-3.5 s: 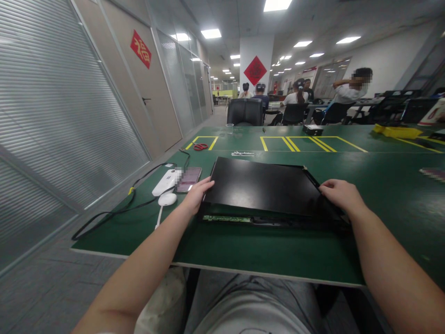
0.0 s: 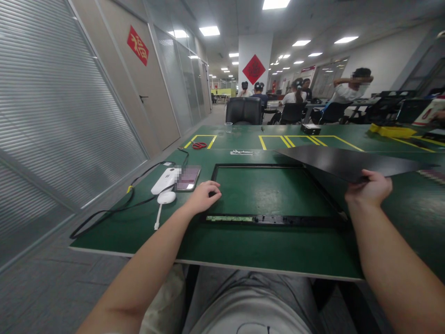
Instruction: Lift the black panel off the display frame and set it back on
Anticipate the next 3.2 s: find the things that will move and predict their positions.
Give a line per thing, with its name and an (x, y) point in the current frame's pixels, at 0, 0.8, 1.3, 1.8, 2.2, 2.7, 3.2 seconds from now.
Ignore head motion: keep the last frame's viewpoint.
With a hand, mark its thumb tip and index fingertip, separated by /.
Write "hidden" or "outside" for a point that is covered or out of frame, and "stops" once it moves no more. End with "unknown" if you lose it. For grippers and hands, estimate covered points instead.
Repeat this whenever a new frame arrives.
black flat display panel: (351, 163) (351, 168) (344, 166) (337, 163) (310, 165) (287, 169) (272, 171)
left hand: (222, 195)/(220, 199) (223, 197)/(222, 198) (223, 198)/(222, 198) (223, 195)/(223, 195) (218, 181)/(216, 180) (208, 177)/(211, 177) (206, 177)/(206, 172)
right hand: (360, 174)/(378, 173) (349, 180)/(368, 179) unknown

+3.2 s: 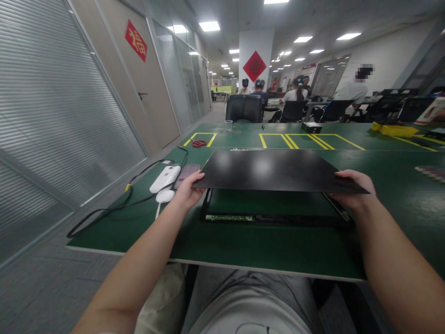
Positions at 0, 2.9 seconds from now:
black flat display panel: (273, 170) (264, 182)
left hand: (205, 176)/(205, 170) (218, 185)/(218, 179)
right hand: (334, 175)/(330, 167) (323, 183)/(321, 185)

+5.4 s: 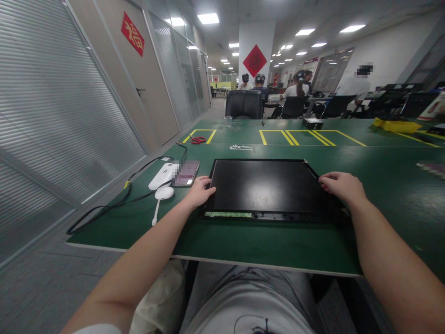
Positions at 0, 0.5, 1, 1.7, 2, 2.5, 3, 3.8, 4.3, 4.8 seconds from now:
left hand: (217, 190)/(215, 185) (216, 190)/(215, 184) (216, 190)/(216, 180) (230, 208)/(235, 199) (228, 208)/(232, 203) (222, 210)/(229, 204) (222, 210)/(229, 205) (214, 189)/(215, 182) (208, 190)/(210, 190) (204, 184)/(207, 181)

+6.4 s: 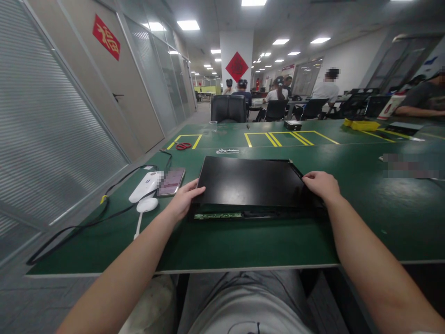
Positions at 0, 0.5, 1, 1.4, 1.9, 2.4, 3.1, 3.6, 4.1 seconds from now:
black flat display panel: (252, 182) (252, 181) (252, 181) (252, 179) (254, 173) (258, 166) (292, 160) (314, 161) (335, 162)
left hand: (207, 188)/(207, 179) (208, 189)/(207, 177) (208, 190)/(207, 177) (208, 189)/(207, 173) (208, 189)/(205, 169) (190, 180)/(194, 168) (178, 171)/(191, 172) (210, 195)/(207, 183) (215, 203)/(211, 194)
right hand: (305, 180)/(304, 180) (305, 181)/(303, 181) (304, 181)/(303, 180) (307, 178)/(306, 177) (304, 175)/(303, 179) (322, 160)/(314, 159) (332, 164)/(332, 156) unknown

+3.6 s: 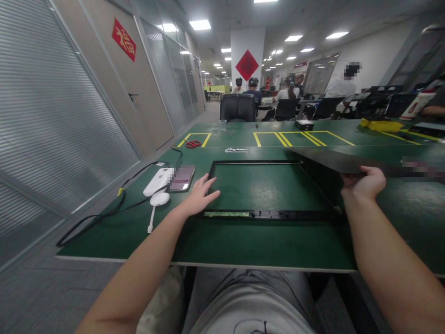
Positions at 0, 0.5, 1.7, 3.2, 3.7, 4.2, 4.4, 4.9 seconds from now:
black flat display panel: (327, 162) (350, 163) (336, 163) (308, 163) (285, 165) (276, 166) (273, 162) (266, 151)
left hand: (219, 193)/(216, 181) (223, 201)/(220, 192) (224, 203)/(220, 192) (220, 196)/(217, 184) (206, 176)/(208, 174) (210, 182)/(211, 173) (208, 179)/(207, 168) (207, 179)/(203, 167)

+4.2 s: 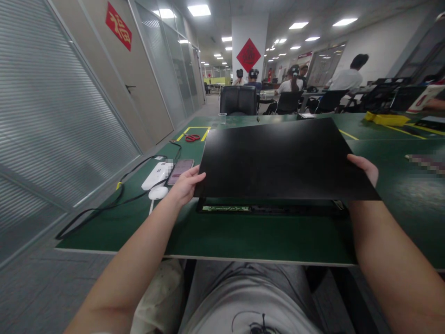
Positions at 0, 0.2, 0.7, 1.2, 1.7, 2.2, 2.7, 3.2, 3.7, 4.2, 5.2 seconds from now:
black flat display panel: (277, 160) (273, 156) (267, 145) (269, 163) stops
left hand: (208, 176)/(210, 167) (206, 173)/(206, 162) (206, 173)/(202, 160) (214, 181)/(210, 172) (215, 183)/(210, 175) (215, 183)/(210, 175) (215, 183)/(210, 173) (216, 183)/(210, 175) (216, 184)/(211, 175) (216, 183)/(211, 175) (216, 182)/(210, 171)

